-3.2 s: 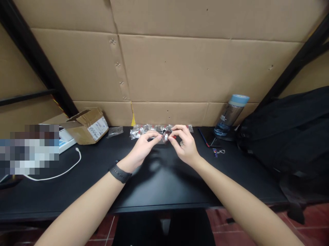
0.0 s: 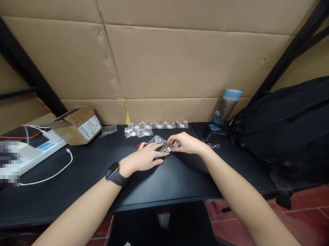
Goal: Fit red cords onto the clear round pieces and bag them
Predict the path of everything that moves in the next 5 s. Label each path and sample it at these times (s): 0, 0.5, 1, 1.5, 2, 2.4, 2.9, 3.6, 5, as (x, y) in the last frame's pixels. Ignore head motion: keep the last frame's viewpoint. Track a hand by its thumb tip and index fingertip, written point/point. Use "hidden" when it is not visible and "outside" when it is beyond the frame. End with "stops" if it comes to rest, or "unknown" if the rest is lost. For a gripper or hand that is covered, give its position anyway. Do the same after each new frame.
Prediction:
round clear piece pair with red cord: (168, 147) (165, 146) (165, 140) (163, 143) (163, 142) (164, 144) (163, 145) (163, 138) (160, 135)
small clear plastic bag: (159, 142) (158, 143) (162, 146) (164, 146) (163, 142) (163, 144) (163, 145) (161, 140) (159, 135)
left hand: (162, 161)/(170, 155) (160, 162)/(169, 157) (157, 157)/(166, 158) (159, 149)/(159, 147) (158, 144)/(156, 142) (157, 143)/(161, 144) (159, 149)/(162, 144) (158, 143)/(155, 147) (143, 144)/(142, 145)
right hand: (172, 152)/(167, 146) (165, 149)/(163, 142) (163, 146)/(162, 138) (169, 147)/(169, 145) (171, 141)/(172, 145) (169, 143)/(168, 138) (166, 148)/(162, 144) (168, 142)/(163, 132) (166, 141)/(163, 136)

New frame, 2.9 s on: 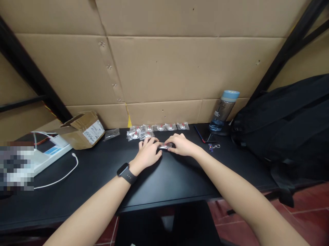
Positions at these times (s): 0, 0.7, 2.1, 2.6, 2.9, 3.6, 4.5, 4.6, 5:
round clear piece pair with red cord: (165, 146) (164, 140) (162, 137) (160, 133) stops
small clear plastic bag: (164, 146) (163, 142) (161, 137) (160, 133) stops
short red cord: hidden hidden (144, 150) (148, 149) (150, 148) (155, 145) stops
left hand: (161, 151)/(163, 146) (160, 145)/(157, 149) (145, 147)/(144, 147) (146, 147)/(145, 150) (147, 141)/(146, 145) (156, 145)/(157, 145) stops
right hand: (168, 150)/(164, 146) (169, 144)/(165, 134) (167, 143)/(164, 138) (165, 145)/(158, 141) (174, 144)/(169, 136) (184, 147)/(178, 142) (184, 147)/(179, 141) (184, 146)/(179, 141) (184, 145)/(177, 140)

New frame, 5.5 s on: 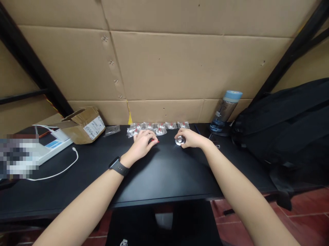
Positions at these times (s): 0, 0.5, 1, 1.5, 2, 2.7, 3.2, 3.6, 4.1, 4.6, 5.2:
round clear piece: (179, 141) (170, 135) (161, 137) (159, 138) (160, 136) (166, 141) (171, 142) stops
round clear piece: hidden hidden hidden hidden hidden hidden (180, 141) (180, 143) (181, 143) (181, 145) (163, 137)
short red cord: (157, 141) (159, 141) (160, 138) (158, 139) (159, 139) (165, 140) (170, 139) (170, 139) (170, 139) (170, 139) hidden
short red cord: hidden hidden hidden hidden hidden hidden (141, 147) (144, 148) (154, 147) (157, 143) (159, 137)
left hand: (157, 141)/(156, 142) (158, 140)/(158, 142) (158, 137)/(158, 137) (158, 138)/(158, 138) (157, 138)/(158, 139) (157, 147)/(169, 146) (139, 151)/(142, 144) (144, 148)/(142, 148) (155, 146)/(152, 147) (156, 144)/(157, 143) (157, 137)/(158, 138)
right hand: (183, 145)/(175, 140) (172, 143)/(168, 133) (162, 145)/(159, 131) (160, 146)/(161, 133) (162, 139)/(162, 142) (168, 140)/(168, 143) (181, 145)/(178, 137) (182, 148)/(180, 141) (186, 149)/(178, 140) (187, 151)/(179, 143) (162, 145)/(162, 134)

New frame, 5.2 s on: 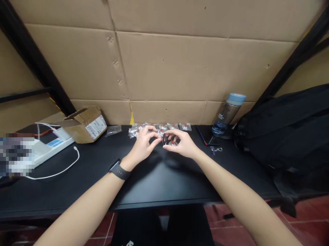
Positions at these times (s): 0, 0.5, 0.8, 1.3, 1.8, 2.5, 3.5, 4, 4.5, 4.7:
round clear piece: (172, 143) (172, 143) (172, 143) (172, 143) (172, 143) (173, 146) (176, 147) (174, 144) (169, 136) (171, 143)
round clear piece: (165, 139) (163, 139) (162, 138) (163, 145) (168, 154) (166, 156) (164, 154) (163, 151) (162, 146) (163, 142)
small clear plastic bag: (114, 130) (114, 130) (114, 130) (114, 130) (114, 130) (139, 140) (134, 143) stops
short red cord: (161, 139) (161, 140) (160, 140) (163, 144) (170, 154) (165, 154) (162, 152) (161, 149) (160, 145) (160, 142)
left hand: (160, 139)/(160, 140) (160, 140)/(161, 140) (160, 140)/(161, 141) (161, 143)/(162, 143) (127, 138)/(122, 132) (157, 152)/(164, 145) (163, 153)/(163, 154) (161, 148)/(159, 149) (159, 144)/(159, 145) (159, 141)/(160, 142)
right hand: (165, 148)/(164, 136) (161, 148)/(162, 135) (161, 147)/(163, 138) (166, 143)/(167, 148) (171, 150)/(173, 153) (178, 145)/(167, 142) (180, 145)/(179, 148) (177, 143)/(177, 145) (173, 137)/(173, 140) (174, 140)/(174, 143)

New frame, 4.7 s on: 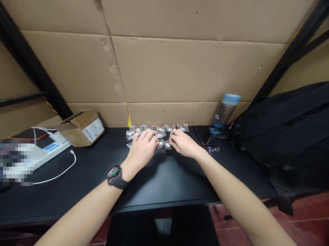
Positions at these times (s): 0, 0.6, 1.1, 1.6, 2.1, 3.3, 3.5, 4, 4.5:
round clear piece: (168, 144) (164, 137) (160, 137) (160, 140) (164, 140) (169, 154) (169, 154) (164, 151) (163, 147)
round clear piece: (160, 143) (155, 137) (158, 138) (159, 140) (163, 140) (168, 155) (168, 155) (163, 153) (163, 148)
small clear plastic bag: (130, 145) (130, 145) (130, 145) (130, 145) (143, 150) (160, 149) (158, 149) (157, 148) (159, 150)
short red cord: (167, 139) (166, 138) (162, 139) (162, 142) (168, 142) (171, 152) (171, 152) (164, 149) hidden
short red cord: (157, 143) (154, 138) (157, 139) (158, 141) (160, 143) (166, 154) (166, 153) (162, 150) hidden
left hand: (156, 142)/(157, 143) (153, 137)/(153, 139) (156, 137)/(157, 142) (157, 139)/(157, 141) (141, 149)/(147, 148) (162, 170)/(171, 162) (162, 170)/(171, 163) (158, 167)/(167, 161) (156, 166)/(167, 163)
right hand: (171, 141)/(171, 144) (169, 137)/(169, 140) (164, 139)/(164, 140) (163, 139)/(160, 134) (162, 148)/(161, 138) (174, 158)/(170, 152) (173, 159)/(169, 153) (167, 155)/(167, 150) (161, 151)/(162, 143)

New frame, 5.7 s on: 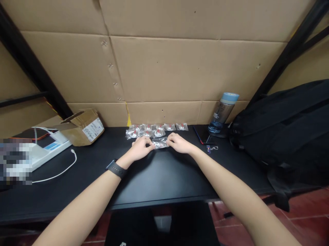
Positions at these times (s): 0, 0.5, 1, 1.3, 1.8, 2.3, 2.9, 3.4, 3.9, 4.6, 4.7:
round clear piece: (161, 143) (161, 144) (165, 146) (176, 134) (177, 135) (171, 131) (171, 131) (171, 131) (170, 132) (166, 142) (166, 144)
round clear piece: (160, 144) (161, 144) (165, 147) (176, 134) (177, 135) (171, 132) (171, 132) (171, 132) (170, 132) (166, 143) (166, 145)
small clear plastic bag: (160, 143) (161, 144) (164, 146) (175, 134) (177, 135) (171, 132) (171, 132) (171, 132) (170, 132) (166, 145) (167, 149)
short red cord: hidden (161, 143) (165, 146) (176, 134) hidden hidden (171, 130) (171, 130) (169, 135) (166, 143) (166, 147)
short red cord: hidden hidden (164, 145) (175, 133) hidden hidden (170, 130) (170, 130) (168, 135) (165, 143) (165, 147)
left hand: (155, 146)/(153, 149) (156, 147)/(158, 143) (159, 147)/(157, 150) (159, 147)/(158, 150) (156, 145)/(155, 147) (154, 148)/(155, 149) (150, 150)/(154, 141) (150, 157)/(157, 146) (151, 157)/(157, 146) (157, 153)/(162, 143) (157, 154)/(162, 147)
right hand: (166, 142)/(169, 147) (167, 149)/(159, 144) (168, 142)/(166, 141) (181, 127)/(180, 126) (177, 138)/(175, 135) (172, 142)/(171, 135) (172, 147)/(174, 134) (173, 147)/(173, 136) (172, 139)/(168, 135) (168, 140)/(165, 140) (167, 138)/(165, 140)

